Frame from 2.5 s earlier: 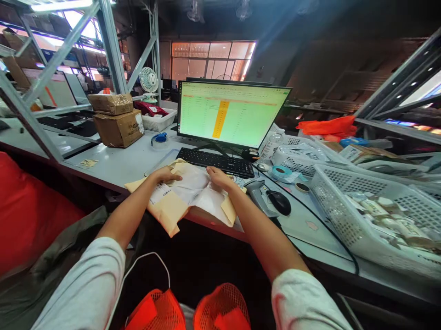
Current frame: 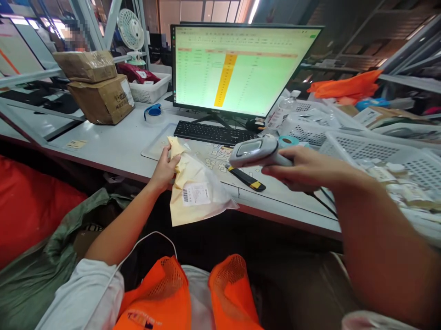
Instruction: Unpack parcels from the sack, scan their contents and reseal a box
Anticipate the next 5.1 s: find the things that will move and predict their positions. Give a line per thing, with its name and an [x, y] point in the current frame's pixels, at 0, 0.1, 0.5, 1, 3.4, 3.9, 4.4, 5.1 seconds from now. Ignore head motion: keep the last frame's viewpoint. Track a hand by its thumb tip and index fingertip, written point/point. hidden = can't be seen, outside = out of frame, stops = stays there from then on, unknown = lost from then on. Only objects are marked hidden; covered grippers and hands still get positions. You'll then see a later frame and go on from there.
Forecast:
grey barcode scanner: [258, 152] [254, 153] [235, 156] [260, 157] hidden hidden [261, 163] [263, 138]
brown cardboard box with slogan print: hidden hidden hidden hidden [89, 251] [104, 240] [126, 170] [196, 175]
left hand: [182, 156]/[176, 145] [182, 154]/[176, 144] [176, 151]/[171, 146] [173, 156]/[172, 161] [65, 240]/[66, 244] [110, 244]/[86, 234] [120, 202]/[93, 176] [184, 193]/[205, 191]

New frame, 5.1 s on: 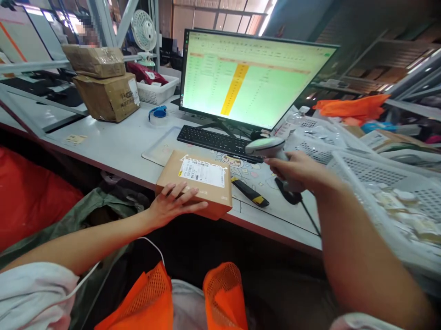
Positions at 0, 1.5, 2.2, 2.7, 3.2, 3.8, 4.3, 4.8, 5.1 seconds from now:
grey barcode scanner: [270, 152] hidden [284, 194] stops
yellow and black utility knife: [249, 192] [249, 192] [240, 184] [223, 171] [215, 163] [263, 168] [248, 166] [262, 182] [274, 187]
brown cardboard box with slogan print: [196, 183] [210, 160] [196, 157] [182, 151] [184, 155] [166, 143] [183, 158] [195, 168] [194, 169]
left hand: [182, 201]/[205, 203] [192, 177]/[176, 133] [180, 170]/[171, 146] [179, 166]/[183, 133] [181, 168]/[187, 138] [160, 168]/[135, 125] unknown
right hand: [261, 160]/[266, 167] [243, 155]/[245, 153] [241, 188]/[239, 178] [224, 160]/[217, 146] [213, 165]/[206, 153] [257, 161]/[249, 152] [237, 151]/[237, 159] [244, 164]/[244, 173] [254, 168]/[254, 177]

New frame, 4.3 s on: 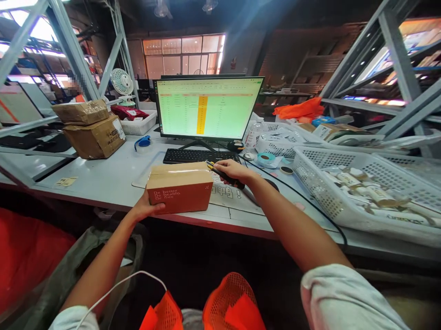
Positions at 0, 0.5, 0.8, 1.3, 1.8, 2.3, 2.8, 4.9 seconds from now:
yellow and black utility knife: [225, 175] [237, 187] [245, 190] [160, 165] [212, 170] [227, 180] [232, 199] [232, 199]
brown cardboard box with slogan print: [167, 179] [181, 186] [181, 187] [185, 191] [183, 188] [182, 183] [181, 183] [234, 221]
right hand: [213, 164]/[215, 171] [219, 175]/[222, 182] [226, 177]/[229, 184] [164, 165]/[166, 165] [218, 169]/[216, 171] [223, 181]/[221, 180] [192, 170]/[192, 161] [320, 317]/[304, 203]

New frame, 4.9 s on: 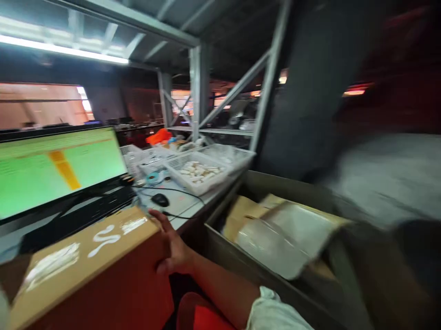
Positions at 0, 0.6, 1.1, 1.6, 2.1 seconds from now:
grey barcode scanner: [145, 205] [145, 205] [145, 205] [145, 205] [134, 210]
brown cardboard box with slogan print: [90, 275] [180, 275] hidden hidden hidden
right hand: [163, 284]/[149, 210] [254, 289]/[232, 206] unknown

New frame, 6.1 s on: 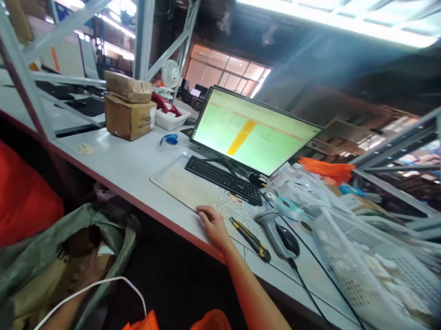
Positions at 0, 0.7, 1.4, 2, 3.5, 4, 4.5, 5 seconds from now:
grey barcode scanner: [274, 231] [277, 228] [305, 213] [286, 208] [297, 232] stops
yellow and black utility knife: [250, 238] [250, 238] [250, 238] [250, 238] [238, 225] [256, 216] [249, 205] [266, 217]
brown cardboard box with beauty logo: hidden hidden [208, 217] [211, 220] [200, 195] [199, 197] [198, 199] [190, 171]
right hand: [200, 212]/[197, 210] [276, 232]/[283, 229] [279, 214]/[285, 224] [265, 211]/[268, 216] [240, 229]/[237, 221] [250, 199]/[241, 198] [248, 210]/[246, 193] [263, 219]/[260, 196]

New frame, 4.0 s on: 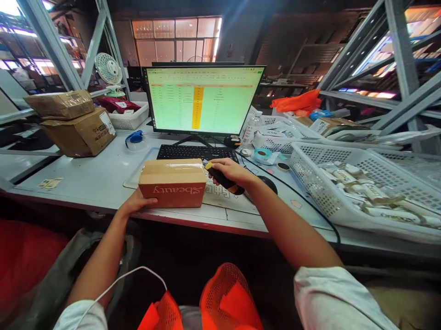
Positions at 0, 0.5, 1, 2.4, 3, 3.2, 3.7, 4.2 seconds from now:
yellow and black utility knife: [223, 179] [213, 172] [230, 177] hidden [194, 172] [187, 162] [174, 168] hidden
brown cardboard box with beauty logo: [173, 182] [173, 185] [148, 164] [155, 175] [142, 166] [163, 178] [166, 182] [163, 186]
left hand: [159, 199]/[158, 185] [159, 200]/[157, 185] [154, 185]/[128, 154] [157, 187]/[151, 159] [150, 191]/[126, 154] [153, 201]/[128, 158] [155, 204]/[133, 162] [144, 192]/[133, 167]
right hand: [210, 167]/[204, 169] [209, 178]/[205, 163] [223, 180]/[218, 160] [183, 178]/[171, 159] [195, 180]/[179, 159] [190, 166]/[169, 153] [191, 172]/[166, 166] [223, 186]/[210, 177]

